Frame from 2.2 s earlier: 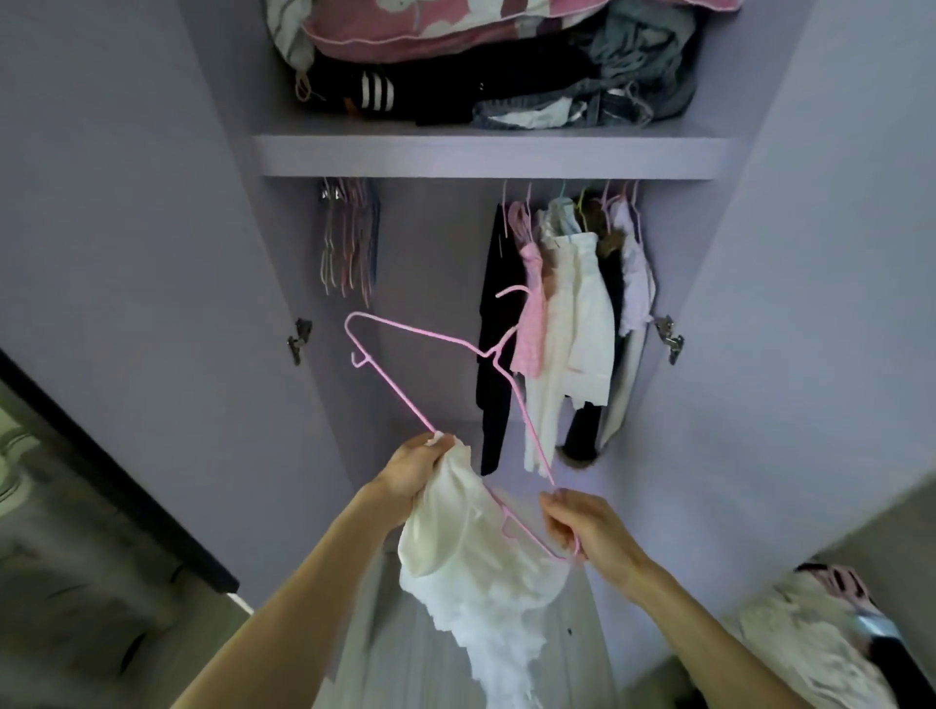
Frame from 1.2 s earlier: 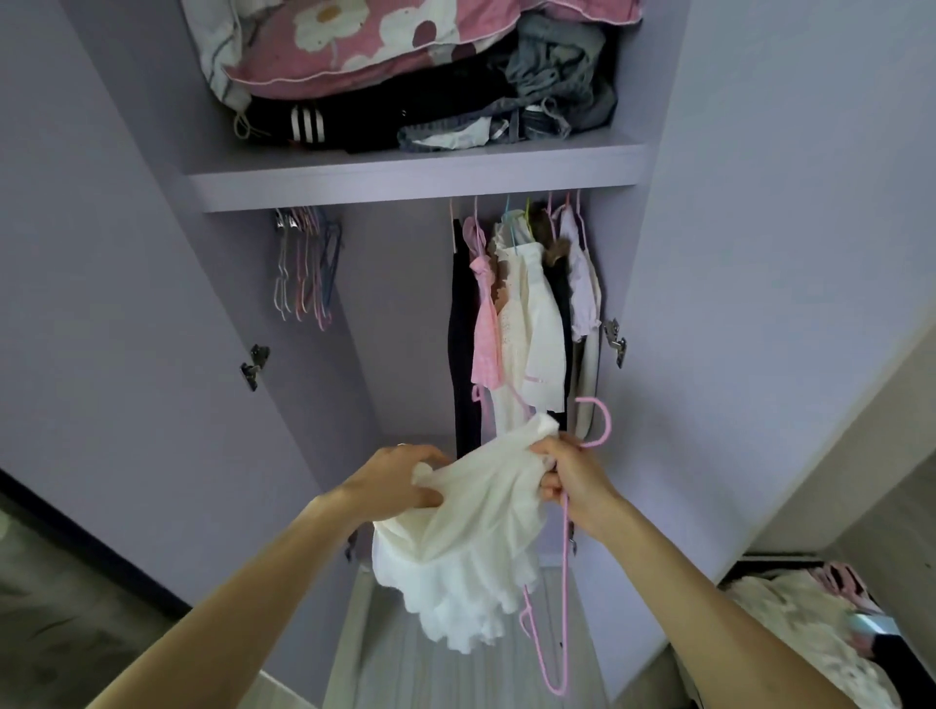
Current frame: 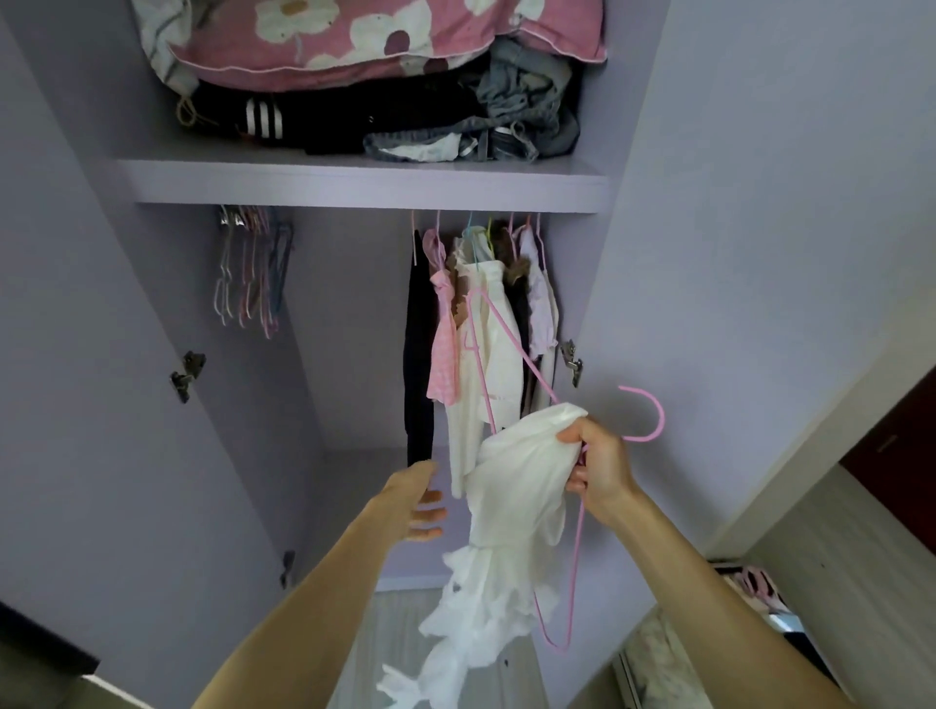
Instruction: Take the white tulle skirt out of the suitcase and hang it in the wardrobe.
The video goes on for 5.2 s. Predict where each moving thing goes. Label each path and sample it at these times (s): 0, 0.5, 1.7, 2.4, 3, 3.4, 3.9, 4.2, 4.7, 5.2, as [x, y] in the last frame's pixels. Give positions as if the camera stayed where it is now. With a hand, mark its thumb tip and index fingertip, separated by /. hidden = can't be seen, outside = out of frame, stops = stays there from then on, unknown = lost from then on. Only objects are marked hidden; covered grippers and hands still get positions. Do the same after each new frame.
white tulle skirt: [497, 548] [498, 543] [396, 507] [373, 491] [405, 468] [401, 465] [400, 460] [441, 470] [415, 473] [395, 468]
pink plastic hanger: [553, 446] [573, 449] [536, 300] [516, 246] [449, 356] [446, 370] [472, 383] [451, 398] [444, 374] [413, 398]
left hand: [442, 472]/[442, 491] [421, 493]/[432, 494] [431, 374]/[438, 379] [413, 358]/[427, 367] [309, 296]/[319, 298] [233, 323]/[249, 319] [249, 317]/[264, 325] [378, 386]/[383, 390] [437, 369]/[431, 382] [413, 382]/[401, 401]
right hand: [562, 440]/[563, 439] [578, 447]/[573, 439] [582, 331]/[585, 329] [565, 291]/[572, 301] [507, 383]/[514, 407] [499, 379]/[505, 409] [499, 381]/[503, 409] [457, 376]/[486, 392] [464, 374]/[459, 373] [526, 420]/[528, 438]

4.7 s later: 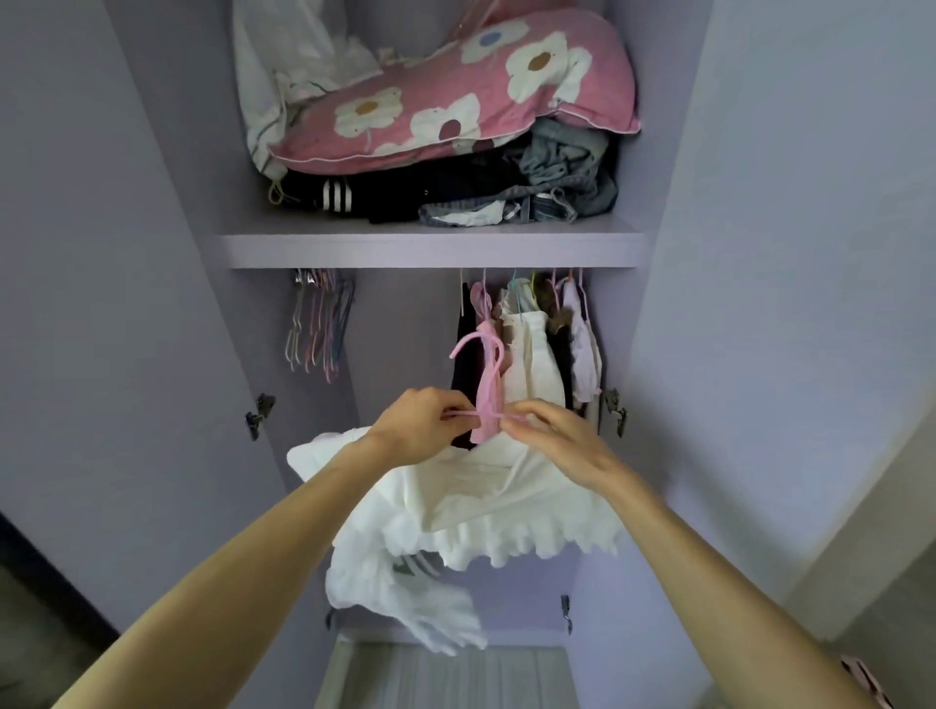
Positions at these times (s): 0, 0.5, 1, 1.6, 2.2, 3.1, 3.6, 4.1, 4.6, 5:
white tulle skirt: [453, 515] [435, 510] [420, 515] [419, 527] [442, 550] [396, 496] [399, 480] [430, 454] [429, 397] [430, 351]
pink plastic hanger: [483, 421] [455, 443] [420, 441] [419, 445] [436, 459] [401, 415] [392, 401] [414, 381] [422, 322] [427, 275]
left hand: [477, 416]/[471, 428] [455, 428]/[444, 445] [413, 426]/[410, 446] [415, 426]/[413, 449] [437, 439]/[432, 463] [354, 410]/[361, 408] [408, 394]/[399, 418] [412, 365]/[408, 369] [357, 291]/[350, 248] [356, 289]/[351, 248]
right hand: [500, 422]/[497, 420] [565, 468]/[566, 486] [559, 512]/[567, 521] [522, 493]/[515, 468] [500, 459]/[535, 490] [462, 431]/[472, 468] [448, 413]/[447, 420] [447, 402]/[457, 419] [439, 348]/[441, 353] [434, 307]/[443, 302]

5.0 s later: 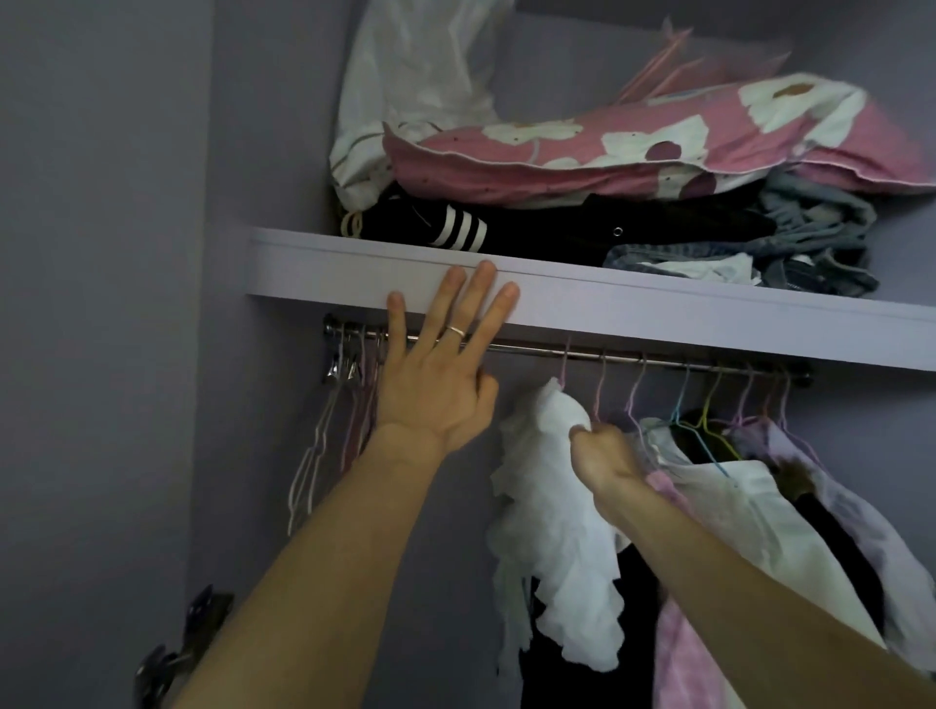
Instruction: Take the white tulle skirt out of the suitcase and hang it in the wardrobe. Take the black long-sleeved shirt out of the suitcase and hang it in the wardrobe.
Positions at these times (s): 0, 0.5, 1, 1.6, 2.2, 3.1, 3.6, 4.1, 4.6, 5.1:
white tulle skirt: [556, 519] [544, 535] [570, 522] stops
pink plastic hanger: [563, 380] [556, 402] [565, 402] stops
left hand: [477, 372]/[501, 285] [469, 396]/[501, 288] [539, 390]/[542, 269] unknown
right hand: [581, 433]/[583, 430] [565, 441]/[571, 454] [794, 483]/[770, 472] unknown

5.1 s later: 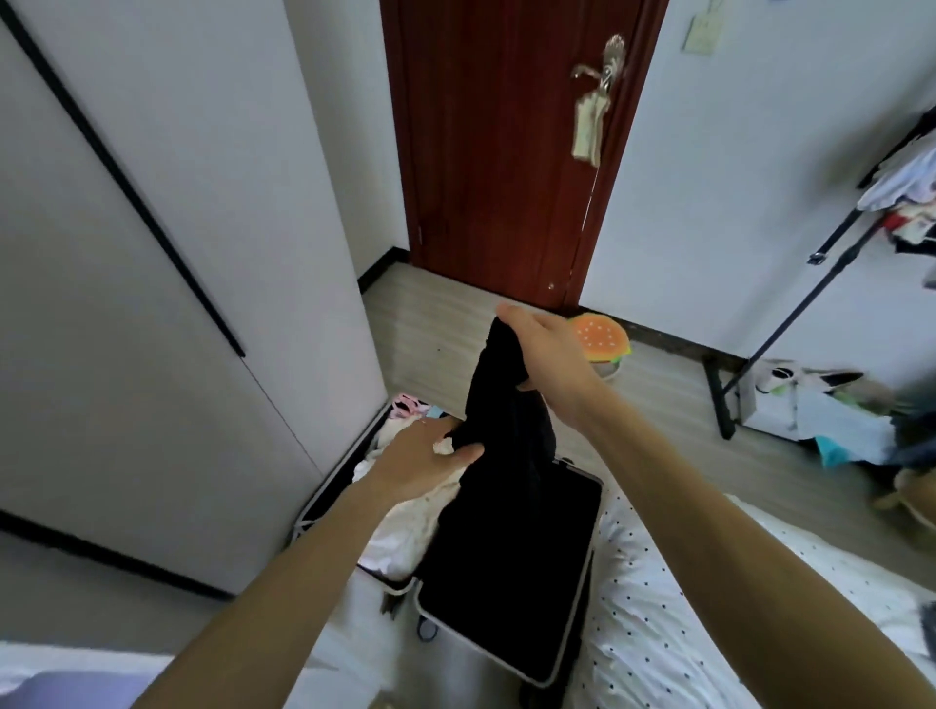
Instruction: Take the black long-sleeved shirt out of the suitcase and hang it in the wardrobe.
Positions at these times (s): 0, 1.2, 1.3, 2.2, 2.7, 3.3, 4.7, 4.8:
black long-sleeved shirt: [507, 431] outside outside hidden hidden hidden hidden hidden
right hand: [497, 302]/[495, 325] outside outside unknown

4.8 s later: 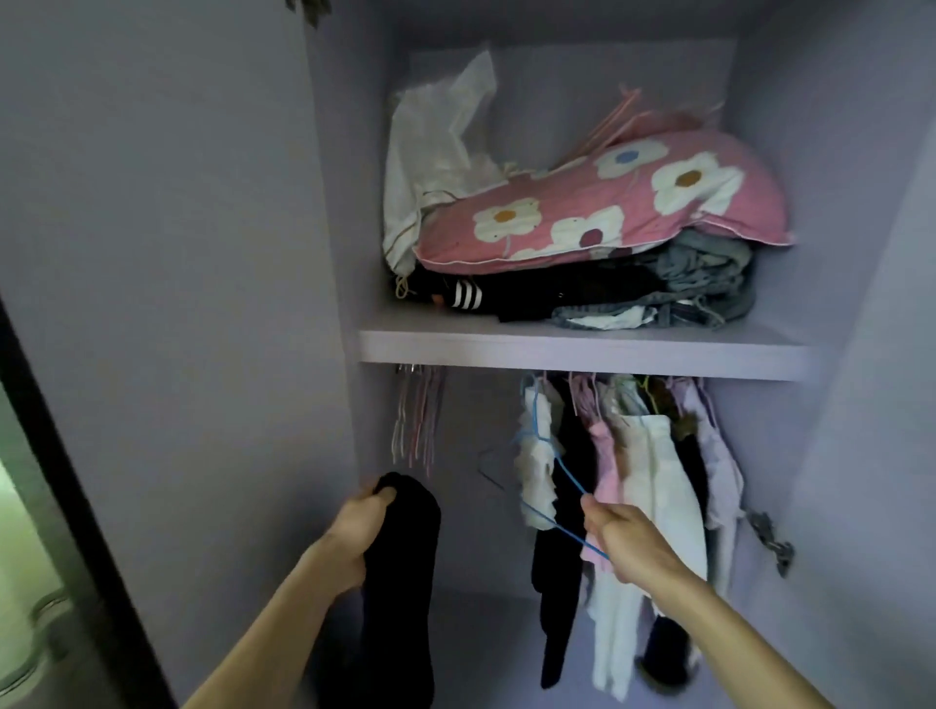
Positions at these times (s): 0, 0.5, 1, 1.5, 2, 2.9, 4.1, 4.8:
black long-sleeved shirt: [395, 592] outside outside outside outside outside outside outside
blue hanger: [556, 490] [603, 600] outside outside outside outside [749, 561] [666, 571]
left hand: [392, 494]/[400, 489] [526, 625]/[542, 635] outside outside outside outside [690, 629]/[684, 637] [662, 604]/[636, 587]
right hand: [584, 496]/[598, 539] [697, 702]/outside outside outside outside outside [795, 612]/[827, 640] [713, 594]/[742, 615]

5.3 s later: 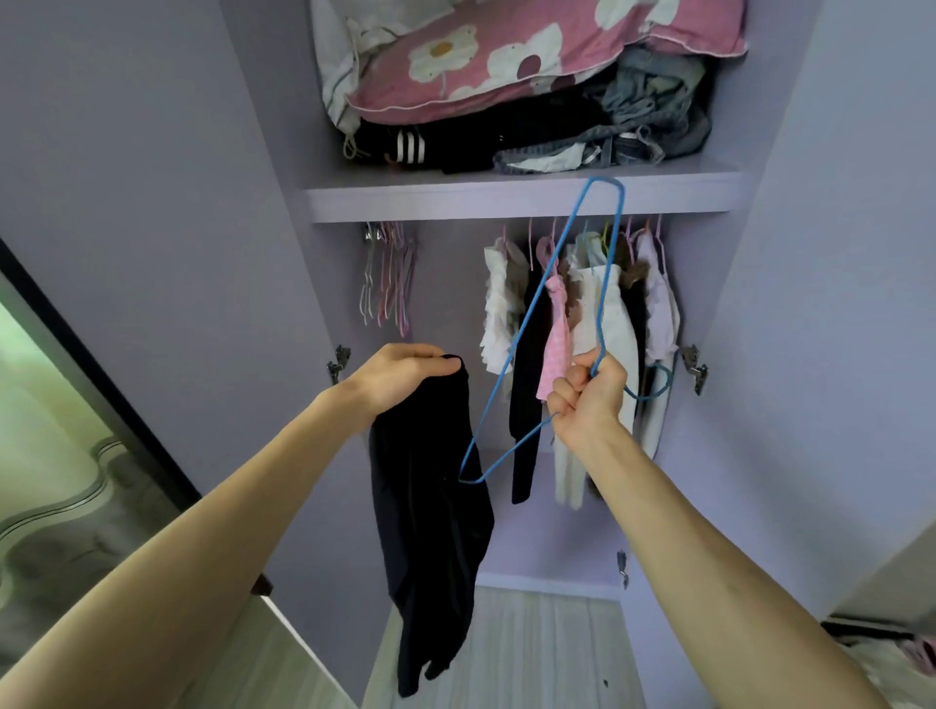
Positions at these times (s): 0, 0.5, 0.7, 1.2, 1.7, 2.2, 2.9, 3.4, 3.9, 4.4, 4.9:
black long-sleeved shirt: [430, 504] [461, 475] [470, 493] [494, 481] [484, 487] [484, 494] [479, 501] [487, 518] [505, 503] [459, 411] [454, 353]
blue hanger: [556, 351] [519, 367] [515, 399] [521, 379] [531, 376] [505, 356] [503, 376] [500, 414] [500, 402] [462, 323] [462, 273]
left hand: [463, 364]/[461, 376] [456, 322]/[452, 336] [396, 329]/[397, 334] [412, 338]/[417, 346] [387, 341]/[397, 344] [450, 362]/[452, 366] [477, 349]/[467, 364] [514, 372]/[512, 384] [507, 357]/[507, 368] [406, 286]/[400, 230] [394, 233]/[384, 194]
right hand: [570, 371]/[593, 383] [550, 395]/[553, 406] [558, 390]/[563, 413] [548, 337]/[570, 361] [560, 357]/[577, 380] [491, 315]/[517, 330] [567, 375]/[558, 402] [555, 405]/[553, 430] [563, 427]/[577, 448] [490, 348]/[479, 352] [471, 299]/[474, 298]

